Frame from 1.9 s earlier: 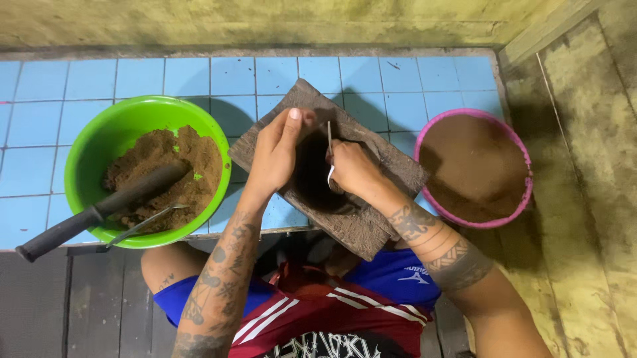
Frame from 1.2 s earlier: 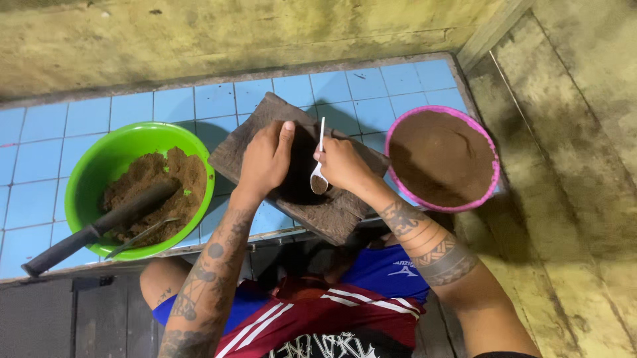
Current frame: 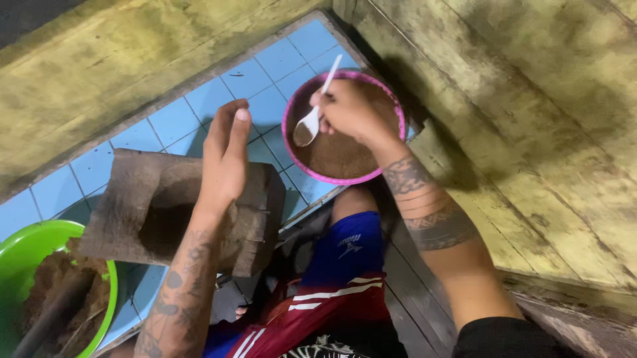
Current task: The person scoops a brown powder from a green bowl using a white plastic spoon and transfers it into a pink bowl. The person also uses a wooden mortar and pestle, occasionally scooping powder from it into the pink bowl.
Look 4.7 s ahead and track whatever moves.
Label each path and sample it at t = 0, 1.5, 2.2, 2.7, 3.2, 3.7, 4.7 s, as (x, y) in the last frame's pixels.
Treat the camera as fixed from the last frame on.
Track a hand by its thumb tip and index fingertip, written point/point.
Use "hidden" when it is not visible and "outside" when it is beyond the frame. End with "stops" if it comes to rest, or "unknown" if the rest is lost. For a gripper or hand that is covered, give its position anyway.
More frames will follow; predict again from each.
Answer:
white plastic spoon: (317, 106) (242, 78) (152, 150) (187, 192) (200, 197) (195, 195) (210, 184)
square wooden mortar: (181, 213) (181, 213) (190, 212) (194, 209) (192, 210) (184, 212) (184, 211)
left hand: (242, 111)/(246, 101) (279, 164)/(224, 123) (142, 193)/(99, 175) (134, 195)/(120, 184) (134, 194)/(118, 185) (108, 197)/(116, 186) (112, 198)/(115, 187)
right hand: (318, 95)/(314, 101) (238, 76)/(228, 75) (148, 148)/(141, 150) (185, 202)/(192, 205) (216, 209)/(217, 200) (216, 217)/(217, 201) (221, 207)/(225, 201)

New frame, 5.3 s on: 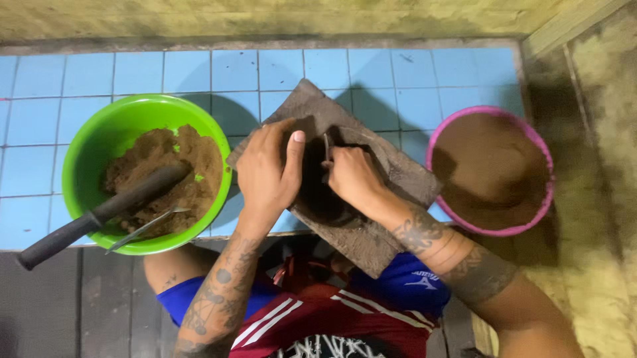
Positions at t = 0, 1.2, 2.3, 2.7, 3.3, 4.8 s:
white plastic spoon: (327, 152) (321, 164) (336, 162) (366, 135) (546, 153) (356, 157)
left hand: (301, 134)/(296, 121) (300, 131)/(297, 127) (294, 128)/(296, 135) (336, 128)/(341, 131) (544, 134)/(512, 142) (312, 173)/(312, 159)
right hand: (323, 162)/(332, 168) (330, 178)/(326, 175) (334, 153)/(334, 160) (369, 125)/(363, 128) (554, 148)/(546, 144) (350, 156)/(348, 150)

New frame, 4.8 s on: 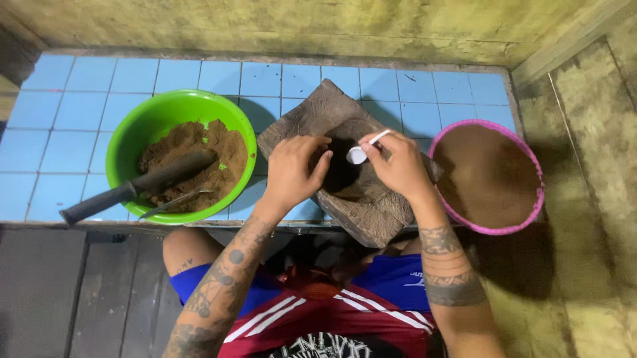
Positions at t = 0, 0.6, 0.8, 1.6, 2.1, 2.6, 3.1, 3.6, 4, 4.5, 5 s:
white plastic spoon: (367, 146) (372, 148) (371, 148) (221, 155) (229, 142) (222, 149) (212, 164) (169, 180) (217, 145) (223, 157) (227, 159)
dark pestle: (139, 186) (139, 186) (139, 186) (139, 186) (139, 186) (142, 180) (152, 143) (116, 137) (111, 144) (115, 146) (122, 161)
left hand: (330, 156)/(330, 145) (187, 191)/(172, 187) (124, 208)/(95, 212) (171, 155)/(183, 149) (184, 159)/(170, 146) (99, 190)/(88, 191) (119, 106)/(129, 130) (79, 102)/(91, 128) (57, 114)/(74, 131) (62, 137)/(61, 143) (71, 154)/(81, 162)
right hand: (363, 144)/(361, 140) (371, 140)/(367, 142) (371, 141)/(367, 142) (220, 154)/(217, 153) (228, 145)/(229, 146) (223, 150)/(218, 147) (215, 161)/(210, 162) (170, 183)/(157, 182) (234, 153)/(221, 156) (227, 164)/(217, 156) (227, 163)/(222, 160)

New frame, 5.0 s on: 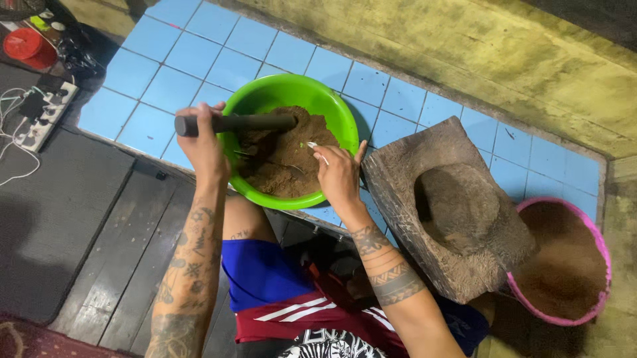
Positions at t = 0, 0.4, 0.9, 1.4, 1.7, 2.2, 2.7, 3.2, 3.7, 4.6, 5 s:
white plastic spoon: (318, 152) (349, 166) (529, 215) (523, 264) (517, 252) (523, 220) (503, 254) (501, 251) (438, 227) (306, 156) (305, 153)
dark pestle: (237, 123) (258, 139) (451, 205) (514, 204) (484, 178) stops
left hand: (202, 102)/(205, 112) (232, 104)/(235, 132) (438, 163)/(413, 197) (597, 196)/(568, 199) (469, 159)/(458, 132) (402, 165)/(412, 129) (414, 176)/(434, 134) (319, 221)/(314, 200) (325, 199)/(321, 189) (282, 120)/(293, 129) (256, 120)/(276, 122)
right hand: (317, 156)/(313, 151) (349, 174)/(345, 161) (544, 232)/(529, 211) (531, 282)/(528, 266) (526, 268)/(520, 252) (533, 230)/(528, 219) (513, 266)/(507, 255) (506, 259)/(504, 250) (435, 234)/(438, 234) (307, 152)/(304, 152) (305, 149)/(300, 150)

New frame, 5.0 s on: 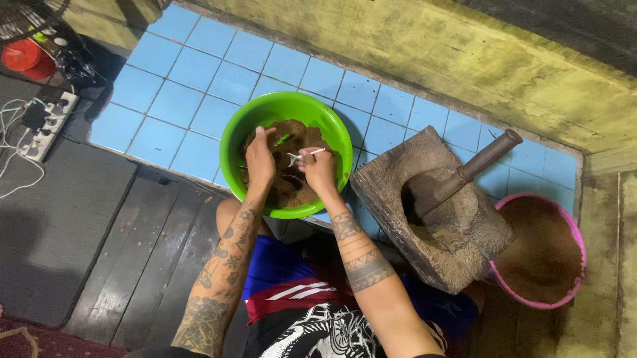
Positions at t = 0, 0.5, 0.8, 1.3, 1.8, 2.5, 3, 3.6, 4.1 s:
white plastic spoon: (304, 155) (316, 159) (327, 151) (378, 161) (467, 212) (458, 219) stops
left hand: (258, 129)/(276, 128) (262, 127)/(287, 123) (269, 122)/(294, 118) (322, 123)/(353, 120) (433, 155)/(456, 163) (444, 169)/(451, 178) (445, 171)/(451, 179) (441, 168)/(450, 178) (421, 172)/(437, 179)
right hand: (303, 151)/(299, 152) (326, 157)/(320, 154) (335, 146)/(328, 144) (392, 161)/(381, 156) (483, 216)/(472, 207) (469, 221)/(458, 214) (470, 222)/(458, 220) (469, 222)/(459, 217) (476, 225)/(466, 218)

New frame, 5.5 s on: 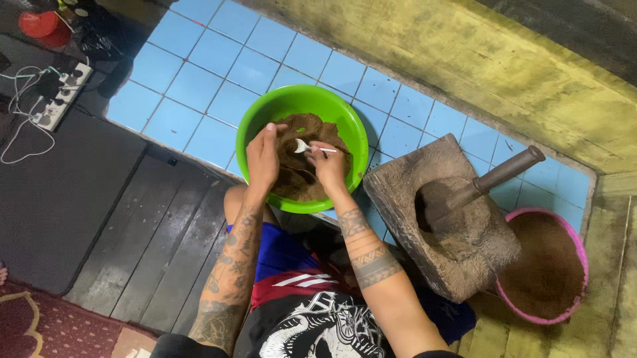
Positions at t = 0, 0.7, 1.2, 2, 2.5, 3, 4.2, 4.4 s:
white plastic spoon: (313, 148) (330, 151) (368, 153) (481, 220) (469, 226) (474, 229) (472, 226) (471, 223)
left hand: (267, 124)/(287, 126) (265, 126)/(290, 120) (301, 123)/(328, 111) (459, 171)/(468, 175) (456, 175)/(465, 181) (463, 179)/(470, 183) (453, 173)/(460, 179) (453, 172)/(464, 179)
right hand: (313, 147)/(309, 141) (339, 152)/(333, 145) (380, 156)/(372, 147) (495, 229)/(483, 216) (484, 233)/(474, 223) (490, 235)/(476, 227) (482, 232)/(474, 222) (484, 229)/(475, 221)

